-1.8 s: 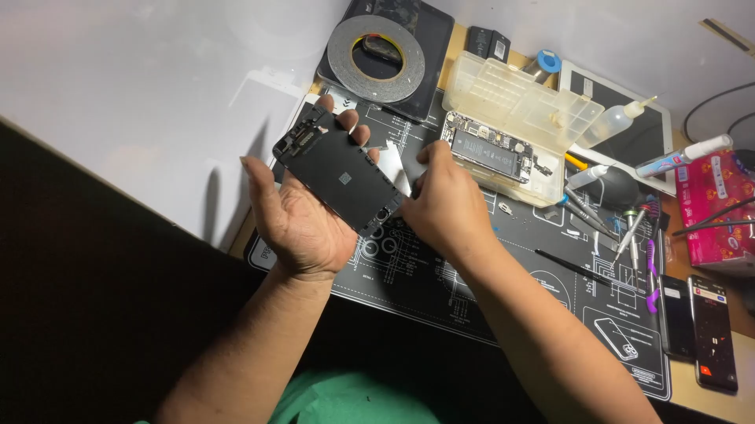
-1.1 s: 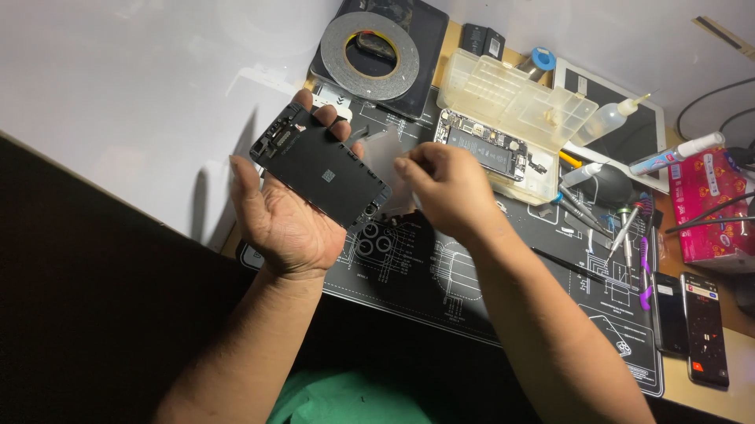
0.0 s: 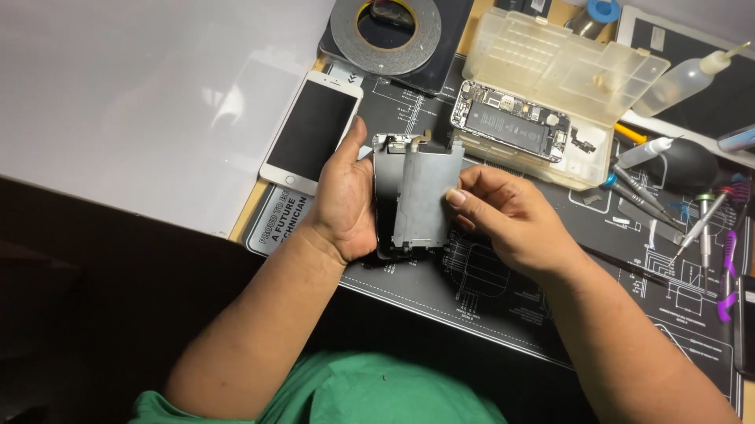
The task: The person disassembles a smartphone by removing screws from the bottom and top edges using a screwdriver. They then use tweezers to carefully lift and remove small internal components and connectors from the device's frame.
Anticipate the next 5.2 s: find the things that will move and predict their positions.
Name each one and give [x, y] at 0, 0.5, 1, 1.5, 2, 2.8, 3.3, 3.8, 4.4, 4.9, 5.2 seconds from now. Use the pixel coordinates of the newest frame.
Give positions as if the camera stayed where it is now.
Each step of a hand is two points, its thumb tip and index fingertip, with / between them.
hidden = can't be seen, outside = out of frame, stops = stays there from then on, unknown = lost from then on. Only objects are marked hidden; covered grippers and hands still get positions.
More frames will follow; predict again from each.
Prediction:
black phone display assembly: [392, 198] [396, 199] [407, 201] [407, 199] [406, 198] [408, 198] [408, 198] [409, 197] [415, 195] stops
thin metal shield plate: [427, 197] [414, 202] [410, 207] [408, 212] [411, 215] [414, 216] [412, 214] [414, 207] stops
left hand: [361, 112]/[424, 151] [360, 111]/[422, 151] [367, 122]/[435, 161] [365, 130]/[426, 156] [364, 125]/[420, 156] [368, 129]/[430, 159] [365, 124]/[431, 153] [359, 123]/[428, 145] [363, 124]/[444, 140] [380, 132]/[444, 145] [380, 130]/[442, 134]
right hand: [454, 195]/[450, 202] [439, 205]/[437, 206] [426, 210]/[431, 198] [429, 211]/[431, 203] [431, 205]/[433, 204] [433, 198]/[432, 198] [432, 200]/[432, 203] [437, 194]/[439, 194] [442, 185]/[442, 188] stops

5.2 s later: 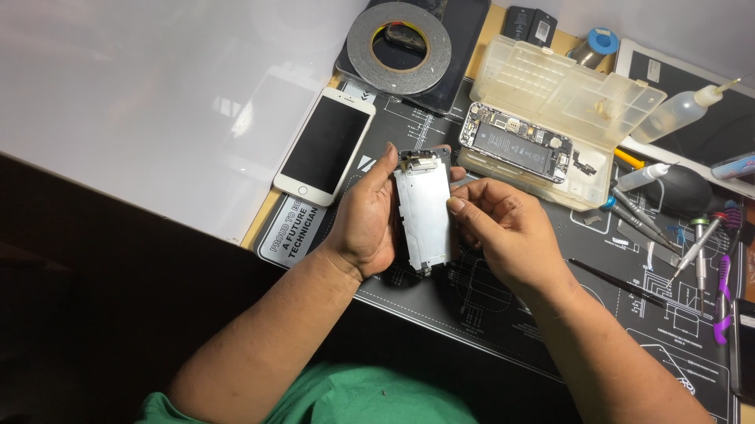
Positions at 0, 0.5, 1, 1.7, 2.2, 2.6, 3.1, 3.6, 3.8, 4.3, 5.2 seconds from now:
black phone display assembly: [423, 208] [423, 211] [423, 212] [424, 210] [425, 211] [422, 211] [420, 212] [419, 211] [423, 211] [424, 207] [416, 173]
thin metal shield plate: [426, 218] [427, 218] [430, 221] [428, 212] [428, 209] [426, 209] [422, 211] [422, 212] [424, 213] [424, 209] [417, 175]
left hand: [393, 144]/[450, 150] [397, 144]/[453, 155] [395, 147]/[446, 155] [394, 148]/[451, 154] [395, 146]/[453, 157] [391, 147]/[451, 156] [392, 147]/[451, 160] [411, 155]/[453, 165] [437, 195]/[443, 169] [436, 193]/[449, 161] [436, 173]/[427, 157]
right hand: [449, 201]/[448, 204] [456, 201]/[451, 206] [460, 204]/[455, 207] [455, 201]/[451, 204] [457, 200]/[456, 200] [455, 200]/[453, 199] [454, 205]/[452, 204] [451, 202]/[455, 201] [451, 201]/[457, 199] [452, 201]/[469, 197] [448, 225]/[445, 218]

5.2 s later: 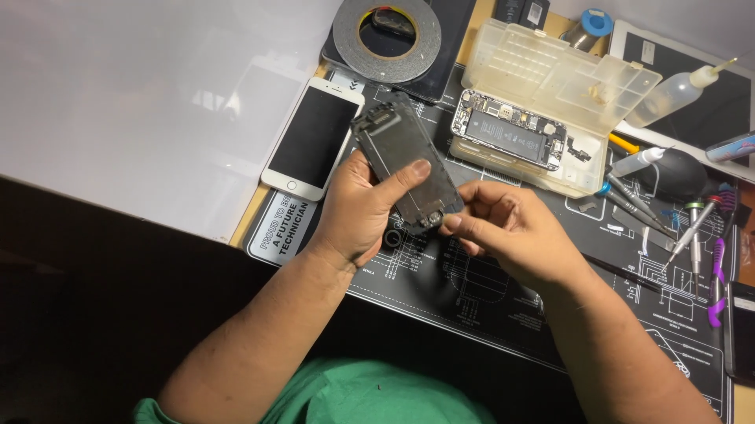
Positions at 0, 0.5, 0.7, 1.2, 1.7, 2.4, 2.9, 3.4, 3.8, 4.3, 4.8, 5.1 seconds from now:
black phone display assembly: [407, 165] [401, 154] [403, 154] [410, 150] [406, 146] [409, 168] [411, 163] [416, 161] [416, 160] [417, 161] [392, 154] [382, 151]
thin metal shield plate: [408, 167] [402, 156] [405, 156] [411, 153] [407, 149] [405, 170] [404, 165] [412, 163] [412, 161] [412, 162] [384, 155] [379, 152]
left hand: [428, 164]/[419, 148] [424, 155]/[405, 134] [427, 156]/[413, 134] [438, 170]/[423, 140] [432, 173]/[416, 139] [450, 195]/[440, 167] [442, 192]/[443, 173] [451, 195]/[450, 179] [448, 192]/[446, 177] [450, 191]/[448, 178] [429, 186]/[426, 179] [416, 173]/[415, 161]
right hand: [441, 218]/[439, 210] [439, 214]/[443, 213] [440, 210]/[445, 211] [452, 204]/[457, 205] [453, 203]/[454, 206] [464, 210]/[468, 214] [468, 210]/[472, 217] [466, 211]/[469, 215] [466, 207]/[472, 215] [467, 209]/[473, 216] [447, 210]/[452, 214] [455, 217]/[464, 203]

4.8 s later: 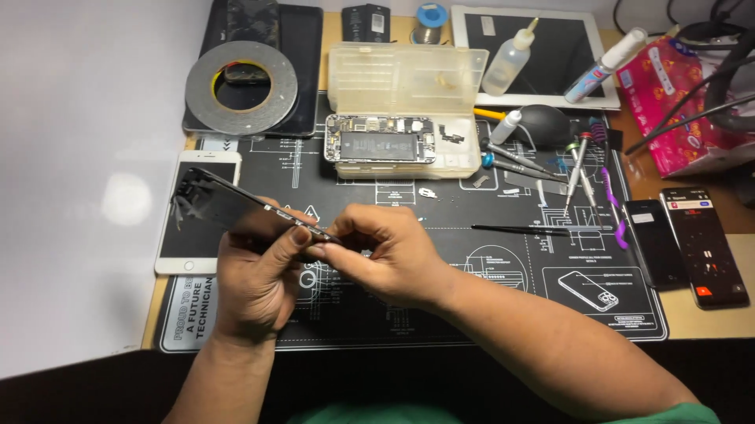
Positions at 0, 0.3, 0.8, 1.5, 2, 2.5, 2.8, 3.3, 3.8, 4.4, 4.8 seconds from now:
black phone display assembly: [250, 213] [246, 210] [232, 209] [246, 209] [248, 207] [251, 206] [250, 208] [250, 206] [248, 205] [248, 206] [257, 210]
thin metal shield plate: [245, 216] [244, 213] [231, 210] [244, 210] [247, 207] [250, 206] [250, 209] [249, 208] [247, 206] [247, 207] [256, 212]
silver screwdriver with red cap: [578, 165] [578, 165] [578, 165] [578, 165] [578, 165] [581, 156] [608, 126] [488, 171] [506, 169] [507, 168] [471, 198]
left hand: [304, 227]/[297, 222] [291, 218]/[284, 208] [280, 205]/[253, 186] [289, 213]/[258, 180] [291, 212]/[259, 182] [292, 215]/[262, 179] [295, 217]/[264, 188] [293, 218]/[260, 188] [293, 218]/[257, 184] [292, 218]/[257, 186] [293, 225]/[275, 190]
right hand: [325, 245]/[331, 247] [320, 254]/[332, 235] [430, 150]/[443, 180] [528, 150]/[521, 143] [588, 142]/[592, 151] [575, 161]/[589, 176] [608, 117]/[611, 132] [468, 188]/[470, 178] [489, 177]/[496, 172] [485, 178]/[492, 173] [452, 209]/[438, 198]

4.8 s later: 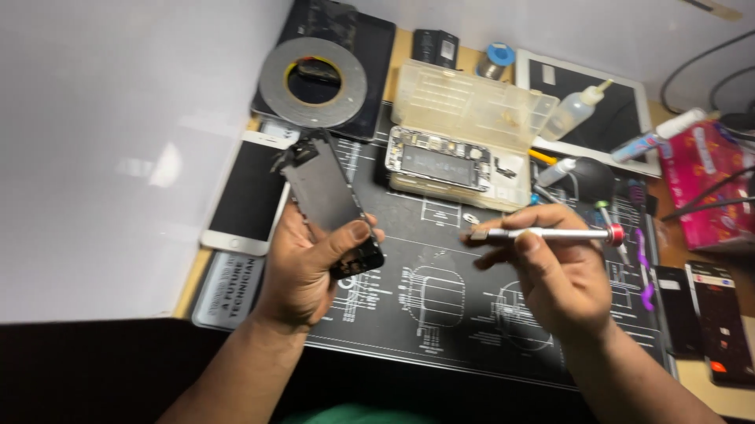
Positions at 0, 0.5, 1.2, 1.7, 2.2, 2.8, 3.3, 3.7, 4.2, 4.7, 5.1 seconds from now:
black phone display assembly: [330, 205] [337, 209] [341, 211] [341, 211] [345, 211] [347, 211] [347, 212] [350, 213] [350, 211] [348, 210] [340, 204]
thin metal shield plate: [329, 206] [336, 210] [340, 211] [340, 211] [344, 211] [345, 212] [347, 213] [350, 214] [350, 212] [348, 212] [338, 205]
silver screwdriver with red cap: [545, 236] [484, 240] [481, 238] [477, 239] [480, 242] [477, 235] [470, 247] [473, 250] [471, 252] [470, 252] [525, 223]
left hand: [366, 226]/[348, 188] [376, 235]/[364, 180] [380, 238]/[354, 183] [380, 237]/[355, 179] [384, 240]/[356, 184] [384, 239]/[362, 188] [382, 242]/[359, 189] [384, 247]/[363, 196] [385, 244]/[362, 192] [385, 241]/[362, 193] [374, 232]/[347, 181]
right hand: [526, 242]/[511, 228] [466, 245]/[449, 238] [458, 246]/[443, 239] [454, 248]/[441, 241] [446, 255]/[438, 244] [431, 252]/[558, 181] [483, 238]/[482, 248] [477, 262]/[461, 241] [467, 248]/[475, 262] [461, 257]/[465, 259] [519, 237]/[538, 210]

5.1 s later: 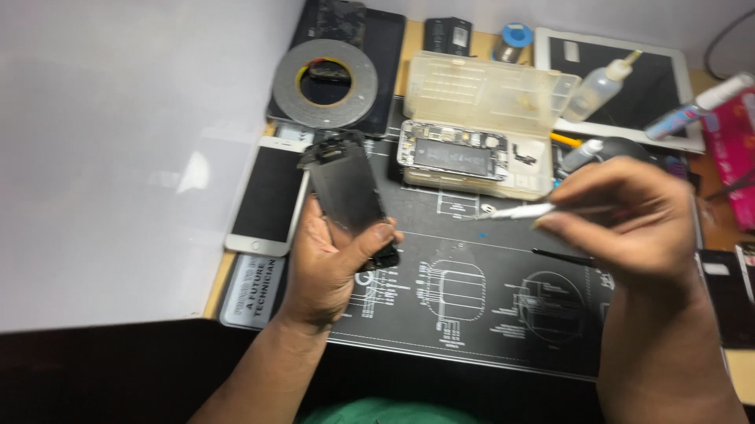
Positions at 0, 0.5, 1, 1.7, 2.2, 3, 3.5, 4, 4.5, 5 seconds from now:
black phone display assembly: [352, 200] [352, 205] [346, 205] [348, 205] [350, 210] [347, 213] [348, 211] [347, 212] [349, 213] [360, 217]
thin metal shield plate: [350, 201] [350, 206] [345, 206] [348, 206] [348, 212] [344, 213] [345, 211] [345, 212] [346, 213] [359, 217]
silver screwdriver with red cap: [543, 210] [679, 184] [609, 203] [587, 211] [586, 218] [479, 237] [474, 240] [473, 241] [475, 242] [481, 231]
left hand: [386, 227]/[359, 177] [388, 226]/[362, 186] [384, 228]/[354, 191] [386, 228]/[358, 182] [374, 226]/[367, 197] [370, 226]/[364, 208] [372, 223]/[378, 222] [373, 223]/[381, 230] [374, 224]/[382, 233] [389, 227]/[390, 211]
right hand: [539, 224]/[558, 195] [669, 183]/[672, 183] [579, 212]/[590, 207] [556, 219]/[562, 213] [546, 223]/[539, 211] [443, 243]/[421, 225] [431, 241]/[412, 223] [429, 242]/[412, 227] [430, 244]/[411, 227] [433, 235]/[422, 232]

